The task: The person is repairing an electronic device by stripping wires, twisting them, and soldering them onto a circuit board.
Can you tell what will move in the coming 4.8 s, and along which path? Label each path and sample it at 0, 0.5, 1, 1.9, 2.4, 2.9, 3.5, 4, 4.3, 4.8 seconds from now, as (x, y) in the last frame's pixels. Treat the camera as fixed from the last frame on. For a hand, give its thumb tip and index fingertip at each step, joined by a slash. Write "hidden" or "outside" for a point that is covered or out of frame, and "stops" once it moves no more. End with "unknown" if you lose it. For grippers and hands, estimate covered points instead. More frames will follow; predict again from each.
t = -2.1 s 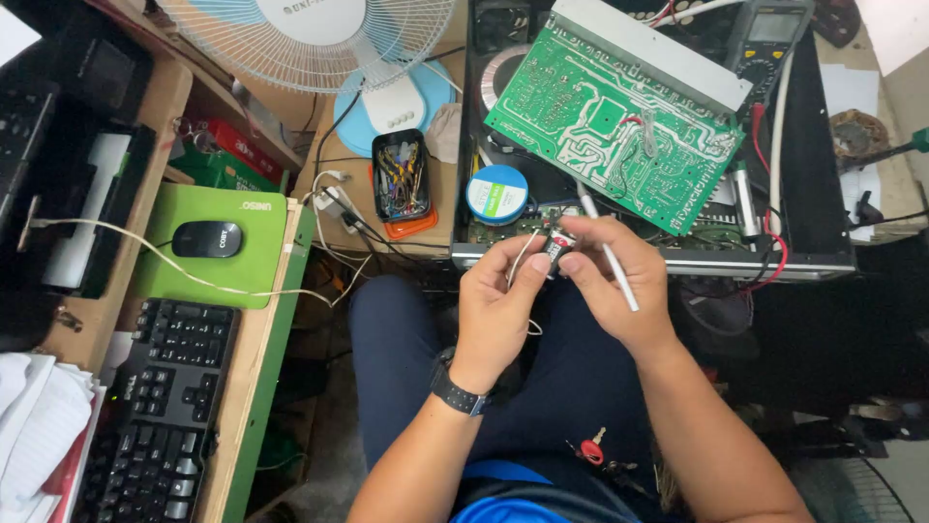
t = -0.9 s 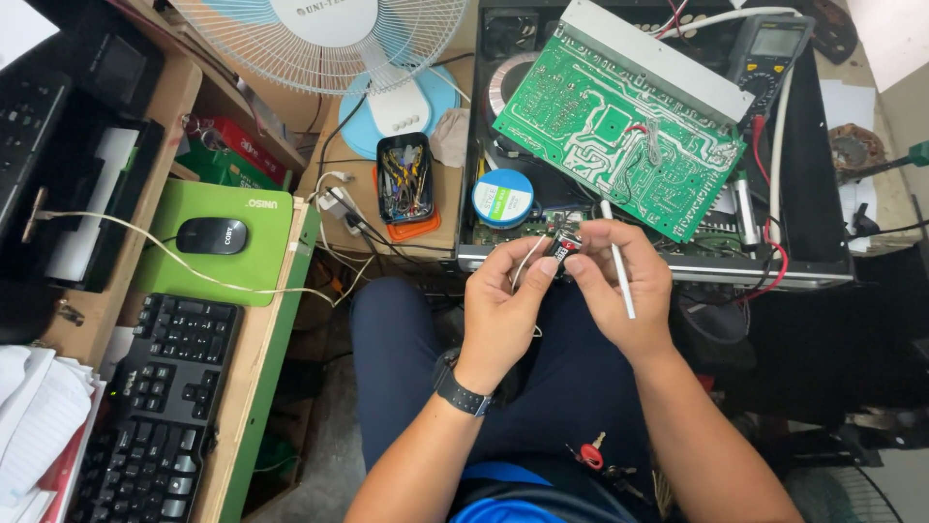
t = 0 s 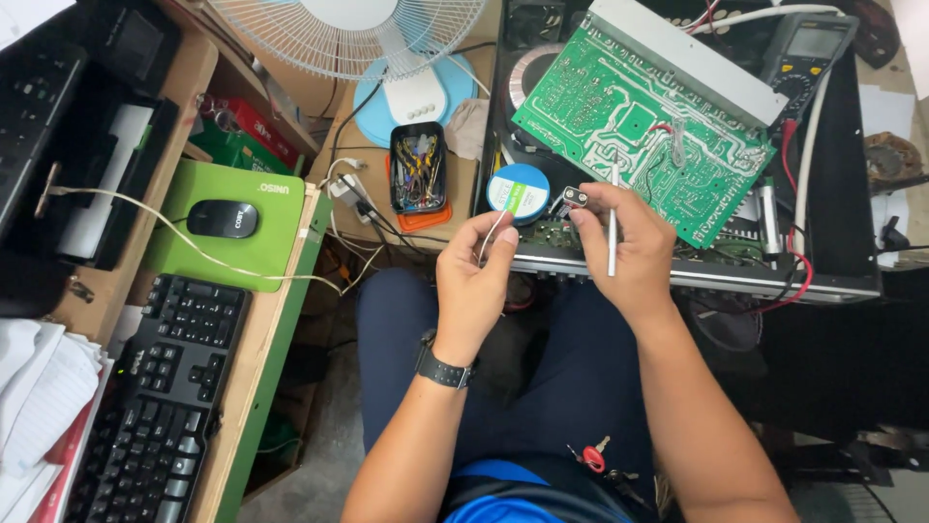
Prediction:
9V battery: (572, 199) (589, 189) (582, 189) (570, 199) (626, 218) (793, 216) (783, 216) hidden hidden hidden
silver craft knife: (613, 228) (622, 226) (620, 224) (608, 226) (656, 238) (803, 221) (787, 221) (715, 312) (649, 321) (607, 316)
thin white wire with small white connector: (488, 243) (488, 245) (488, 244) (483, 243) (564, 231) (611, 246) (629, 242) (591, 255) (541, 272) (532, 276)
left hand: (509, 233)/(508, 213) (511, 235)/(509, 220) (511, 235)/(511, 220) (514, 235)/(513, 226) (603, 226)/(608, 207) (632, 251)/(646, 221) (618, 245)/(632, 233) (582, 258)/(584, 263) (543, 269)/(543, 271) (538, 270)/(533, 274)
right hand: (578, 208)/(585, 189) (598, 199)/(600, 182) (594, 201)/(598, 183) (577, 205)/(578, 189) (617, 229)/(616, 205) (787, 230)/(778, 210) (766, 233)/(764, 206) (697, 291)/(694, 275) (624, 295)/(624, 283) (576, 292)/(574, 281)

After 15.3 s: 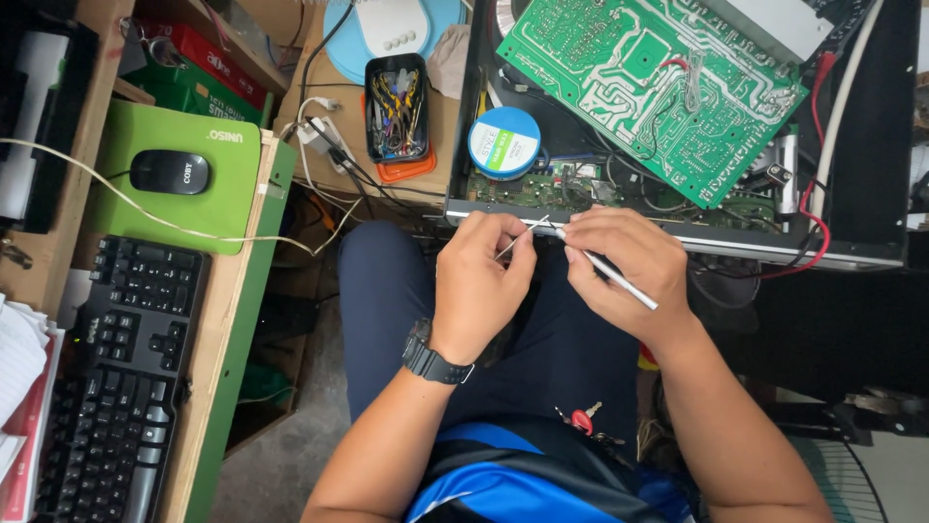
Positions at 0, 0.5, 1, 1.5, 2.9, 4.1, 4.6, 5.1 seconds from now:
silver craft knife: (611, 272) (610, 272) (608, 268) (604, 268) (601, 264) (595, 263) stops
thin white wire with small white connector: (512, 244) (513, 244) (513, 242) (513, 240) (526, 226) (524, 219) stops

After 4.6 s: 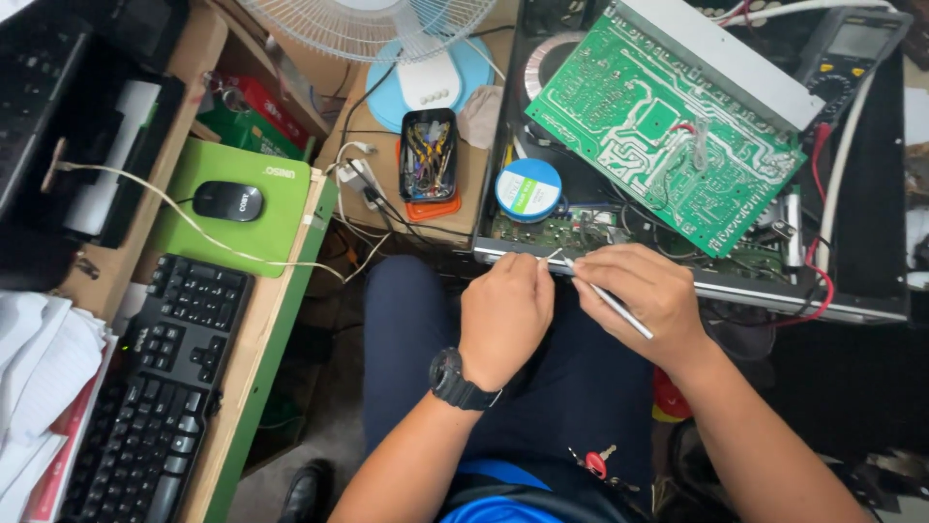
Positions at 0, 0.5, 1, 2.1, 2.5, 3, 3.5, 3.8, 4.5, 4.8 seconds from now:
silver craft knife: (613, 304) (610, 301) (682, 283) (669, 68) (670, 77) (691, 78) (716, 95) stops
thin white wire with small white connector: (549, 259) (548, 258) (549, 261) (533, 268) (529, 267) (533, 271) (566, 274) (589, 278) (619, 276) (620, 272)
left hand: (542, 263)/(534, 285) (541, 262)/(534, 287) (540, 271)/(525, 297) (538, 267)/(547, 274) (534, 270)/(544, 275) (537, 274)/(544, 281) (574, 272)/(583, 278) (593, 275)/(604, 281) (632, 267)/(642, 271) (626, 261)/(637, 266)
right hand: (573, 275)/(575, 279) (572, 275)/(574, 278) (634, 258)/(630, 253) (697, 89)/(674, 71) (687, 114)/(679, 87) (706, 99)/(701, 84) (603, 282)/(596, 262) (630, 271)/(621, 270) (652, 272)/(635, 280) (652, 268)/(645, 270)

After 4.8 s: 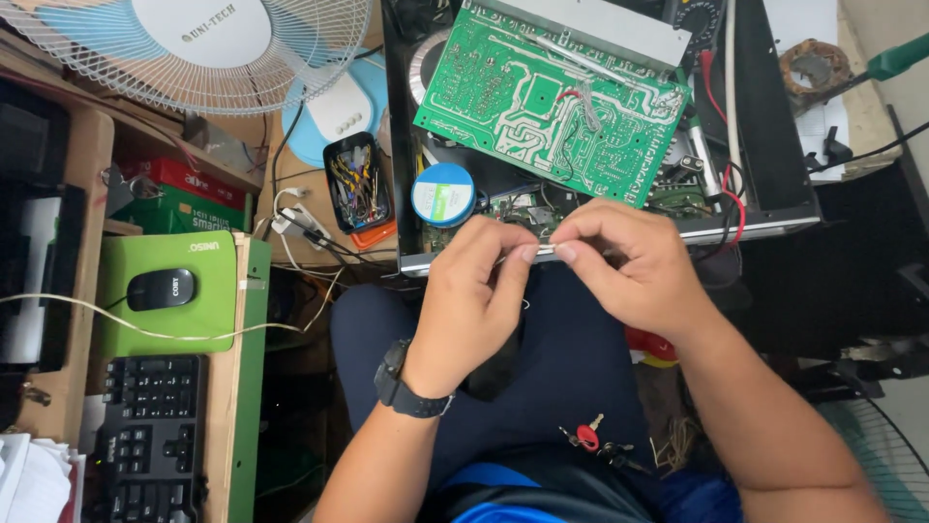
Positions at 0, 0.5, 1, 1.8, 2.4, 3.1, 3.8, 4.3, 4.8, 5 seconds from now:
thin white wire with small white connector: (528, 254) (542, 223) (488, 359) (520, 246) (511, 350) (506, 363) (513, 373) (481, 358) (462, 361) (462, 278)
left hand: (526, 244)/(540, 245) (535, 234)/(536, 229) (529, 230)/(540, 233) (526, 238)/(536, 241) (520, 251)/(532, 259) (525, 260)/(537, 268) (526, 259)/(538, 268) (471, 252)/(486, 254) (480, 270)/(486, 264) (483, 267)/(490, 262)
right hand: (560, 241)/(555, 245) (553, 215)/(561, 219) (561, 225)/(557, 245) (562, 224)/(555, 228) (597, 218)/(589, 244) (558, 248)/(547, 249) (546, 256)/(549, 255) (584, 185)/(576, 194) (494, 211)/(484, 207) (515, 272)/(507, 263)

